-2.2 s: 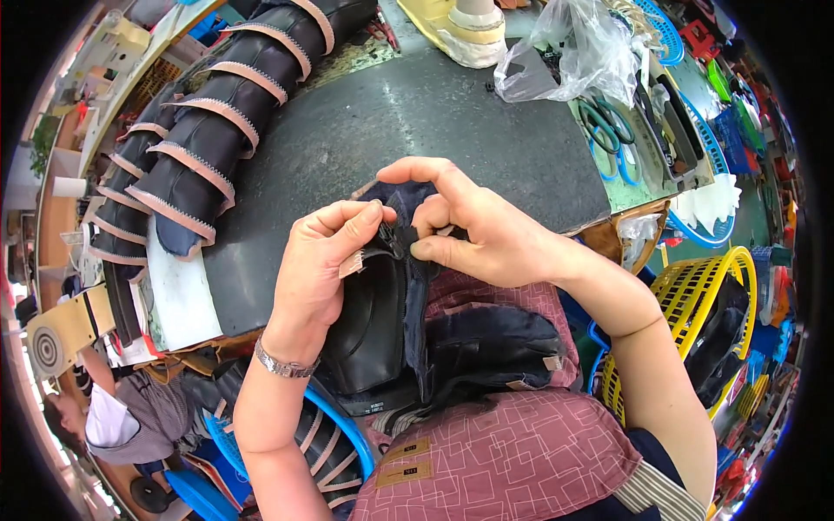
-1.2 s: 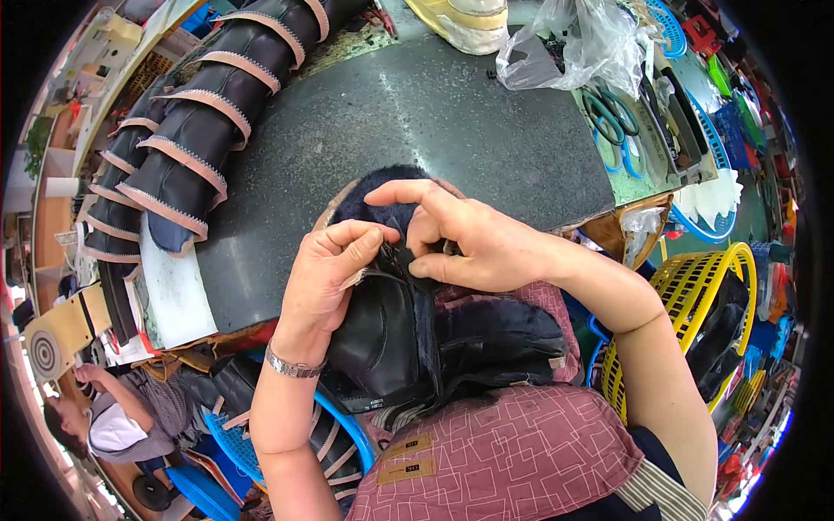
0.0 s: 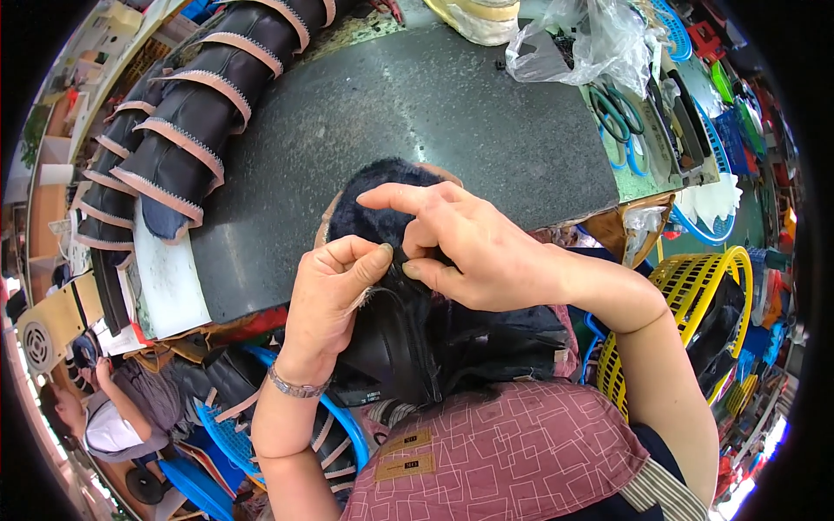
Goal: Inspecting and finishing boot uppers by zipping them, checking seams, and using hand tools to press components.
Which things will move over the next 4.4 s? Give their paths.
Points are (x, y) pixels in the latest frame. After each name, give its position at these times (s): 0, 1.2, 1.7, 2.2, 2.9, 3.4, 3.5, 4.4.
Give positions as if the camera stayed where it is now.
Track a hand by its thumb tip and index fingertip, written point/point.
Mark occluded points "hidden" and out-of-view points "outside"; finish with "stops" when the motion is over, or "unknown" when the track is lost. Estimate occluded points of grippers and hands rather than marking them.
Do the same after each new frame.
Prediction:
black fur-lined boot upper: (391, 293) (358, 273) (359, 228) (281, 293) (148, 237) (152, 224) stops
black fur-lined boot upper: (502, 339) (502, 339) (502, 339) (502, 339) (398, 352) (386, 389) (272, 369) (422, 208)
left hand: (380, 253)/(385, 254) (267, 187)/(270, 210) (358, 320)/(322, 284) (368, 312)/(293, 277) (156, 255)/(118, 262) (285, 356)/(261, 344) (232, 352)/(170, 345) (476, 189)/(447, 191)
right hand: (414, 263)/(375, 210) (458, 375)/(445, 372) (424, 200)/(436, 105) (327, 237)/(321, 143) (470, 340)/(460, 326) (674, 371)/(681, 354) (547, 336)/(513, 324) (523, 94)/(517, 82)

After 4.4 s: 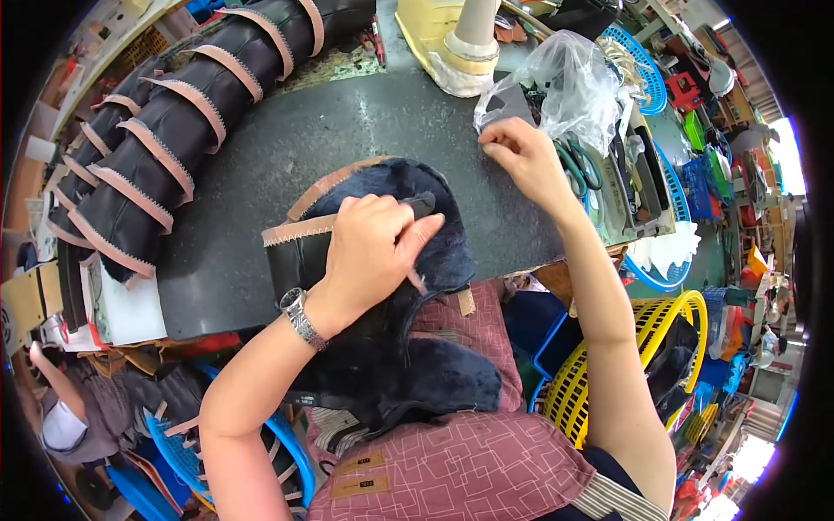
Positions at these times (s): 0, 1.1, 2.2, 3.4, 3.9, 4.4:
black fur-lined boot upper: (378, 254) (378, 269) (357, 240) (361, 358) stops
left hand: (432, 239)/(404, 238) (417, 214)/(413, 208) (375, 275)/(370, 275) (347, 306)/(354, 307) (359, 318)/(361, 323) (356, 310)/(359, 318)
right hand: (490, 149)/(486, 136) (425, 222)/(433, 170) (434, 279)/(436, 274) (394, 349)/(341, 279) (390, 336)/(336, 275) (396, 358)/(369, 341)

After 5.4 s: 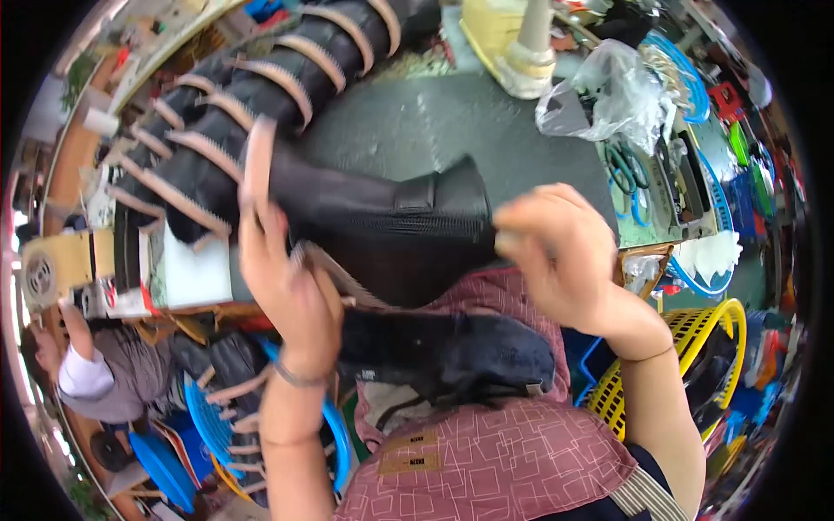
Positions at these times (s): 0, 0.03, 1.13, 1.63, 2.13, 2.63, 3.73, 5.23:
black fur-lined boot upper: (384, 228) (389, 218) (460, 271) (448, 319) (311, 288) (184, 204) (196, 230) (196, 230)
black fur-lined boot upper: (443, 352) (443, 352) (443, 352) (443, 352) (443, 352) (404, 348) (474, 238) (466, 256)
left hand: (313, 217)/(289, 172) (338, 251)/(287, 185) (322, 311)/(257, 215) (431, 258)/(431, 238) (387, 376)/(363, 322) (160, 192)/(167, 185) (430, 227)/(420, 144) (485, 197)/(480, 191)
right hand: (496, 279)/(502, 253) (493, 248)/(505, 202) (495, 238)/(473, 92) (477, 247)/(446, 172) (391, 216)/(402, 169) (473, 394)/(452, 354) (510, 266)/(491, 248) (506, 169)/(507, 156)

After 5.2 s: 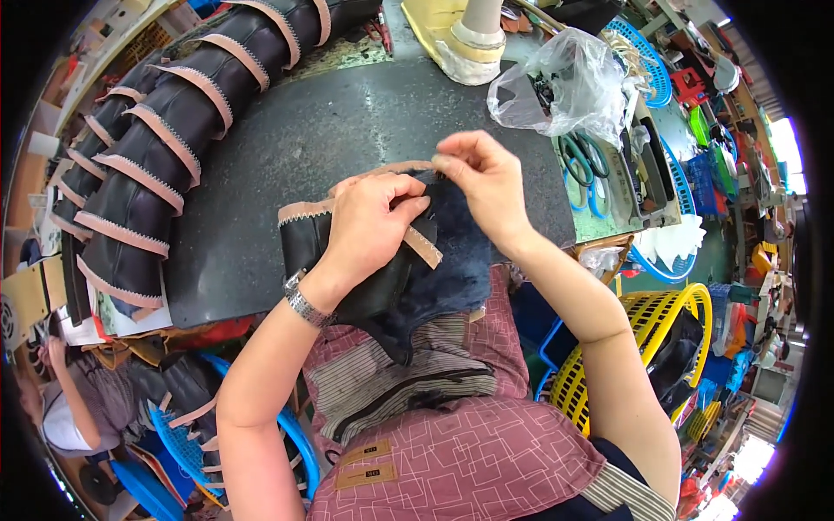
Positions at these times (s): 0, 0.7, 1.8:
left hand: (416, 199)/(411, 193) (418, 197)/(414, 190) (435, 196)/(434, 192)
right hand: (438, 167)/(439, 152) (448, 181)/(450, 129) (463, 221)/(469, 177)

